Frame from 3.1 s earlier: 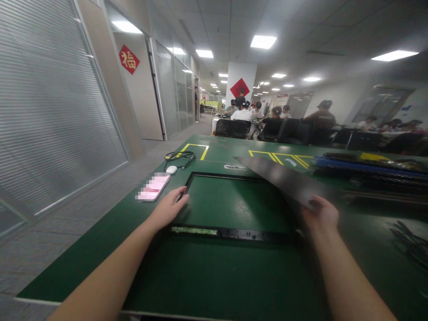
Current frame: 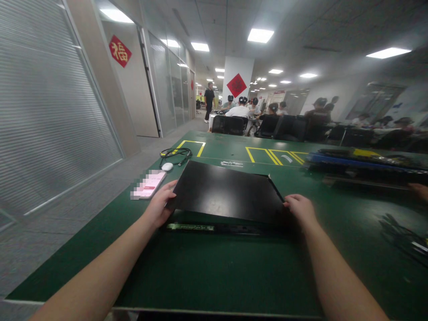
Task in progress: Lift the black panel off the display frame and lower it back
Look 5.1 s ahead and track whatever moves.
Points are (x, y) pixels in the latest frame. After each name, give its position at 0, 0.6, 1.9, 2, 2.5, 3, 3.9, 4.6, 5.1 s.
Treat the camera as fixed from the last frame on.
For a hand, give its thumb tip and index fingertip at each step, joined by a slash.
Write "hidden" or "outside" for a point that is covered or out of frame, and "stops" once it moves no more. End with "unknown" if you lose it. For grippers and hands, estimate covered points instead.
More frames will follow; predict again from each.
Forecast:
left hand: (177, 196)/(181, 182) (179, 197)/(183, 183) (182, 191)/(184, 183) (181, 191)/(184, 183) (182, 191)/(183, 183) (182, 194)/(182, 188) (182, 201)/(183, 193) stops

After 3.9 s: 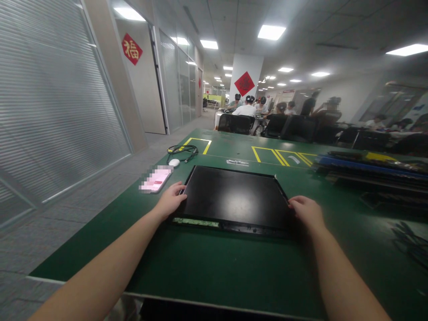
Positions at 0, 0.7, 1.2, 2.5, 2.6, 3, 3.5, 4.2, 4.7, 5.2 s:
left hand: (188, 197)/(189, 189) (186, 198)/(190, 191) (187, 198)/(190, 191) (178, 215)/(188, 198) (177, 214)/(187, 199) (178, 214)/(189, 199) (176, 215)/(188, 196) (177, 215)/(187, 197) (177, 214)/(188, 203) (177, 214)/(188, 206)

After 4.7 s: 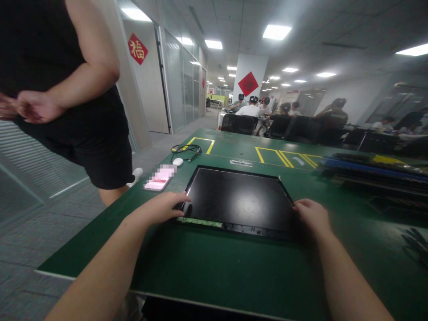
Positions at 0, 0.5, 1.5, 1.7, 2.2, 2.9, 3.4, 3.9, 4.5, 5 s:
left hand: (181, 213)/(191, 203) (181, 213)/(192, 205) (183, 214)/(191, 199) (187, 214)/(191, 196) (190, 214)/(195, 195) (191, 213)/(194, 195) (191, 213)/(193, 195) (190, 214)/(192, 191) (191, 213)/(193, 194) (188, 200)/(187, 194)
right hand: (298, 206)/(293, 206) (297, 205)/(294, 206) (298, 205)/(293, 206) (297, 205)/(293, 206) (297, 205)/(292, 206) (284, 209)/(284, 197) (279, 229)/(278, 199) (282, 231)/(279, 200) (282, 231)/(277, 201) (286, 206)/(284, 200)

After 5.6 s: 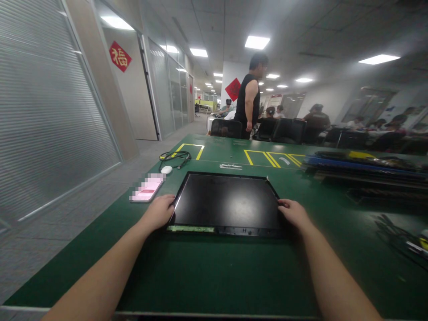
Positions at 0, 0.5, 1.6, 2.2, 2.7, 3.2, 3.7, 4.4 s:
flat black panel: (227, 202) (229, 194) (229, 194) (228, 193) (228, 194) (228, 193) (230, 189) (237, 183)
left hand: (174, 206)/(180, 203) (180, 195)/(182, 186) (185, 196)/(181, 188) (184, 197)/(183, 187) (178, 194)/(183, 189) (182, 197)/(185, 185) (183, 195)/(186, 180) (172, 189)/(178, 176)
right hand: (280, 207)/(276, 202) (282, 207)/(280, 203) (280, 208)/(277, 201) (280, 207)/(277, 203) (278, 207)/(276, 203) (279, 207)/(278, 203) (278, 202)/(279, 198) (293, 190)/(285, 186)

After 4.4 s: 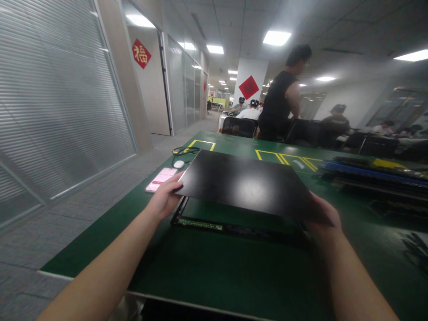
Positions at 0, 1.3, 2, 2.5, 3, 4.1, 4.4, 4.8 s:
flat black panel: (249, 183) (292, 178) (306, 187) (316, 194) (321, 198) (307, 184) (278, 177) (249, 180)
left hand: (186, 183)/(191, 171) (203, 211)/(200, 194) (202, 212)/(198, 197) (202, 213)/(198, 197) (202, 213)/(198, 197) (199, 196)/(198, 189) (187, 180)/(191, 180) (184, 180)/(188, 175)
right hand: (309, 195)/(299, 190) (331, 199)/(322, 187) unknown

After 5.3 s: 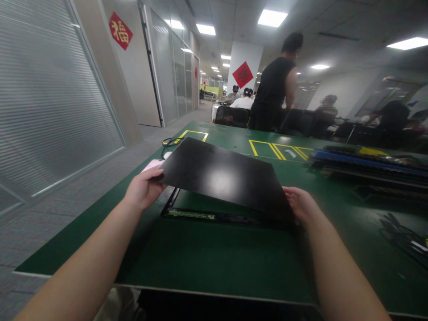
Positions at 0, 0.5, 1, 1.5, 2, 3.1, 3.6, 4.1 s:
flat black panel: (225, 174) (220, 174) (227, 176) (229, 178) (230, 180) (231, 184) stops
left hand: (165, 172)/(167, 163) (167, 173)/(170, 163) (174, 176)/(179, 168) (181, 180)/(185, 172) (183, 183)/(187, 173) (184, 185)/(187, 174) stops
right hand: (282, 191)/(278, 188) (286, 188)/(282, 186) (287, 189)/(285, 188) (287, 190)/(288, 190) (288, 191)/(287, 191) (286, 196)/(283, 196) stops

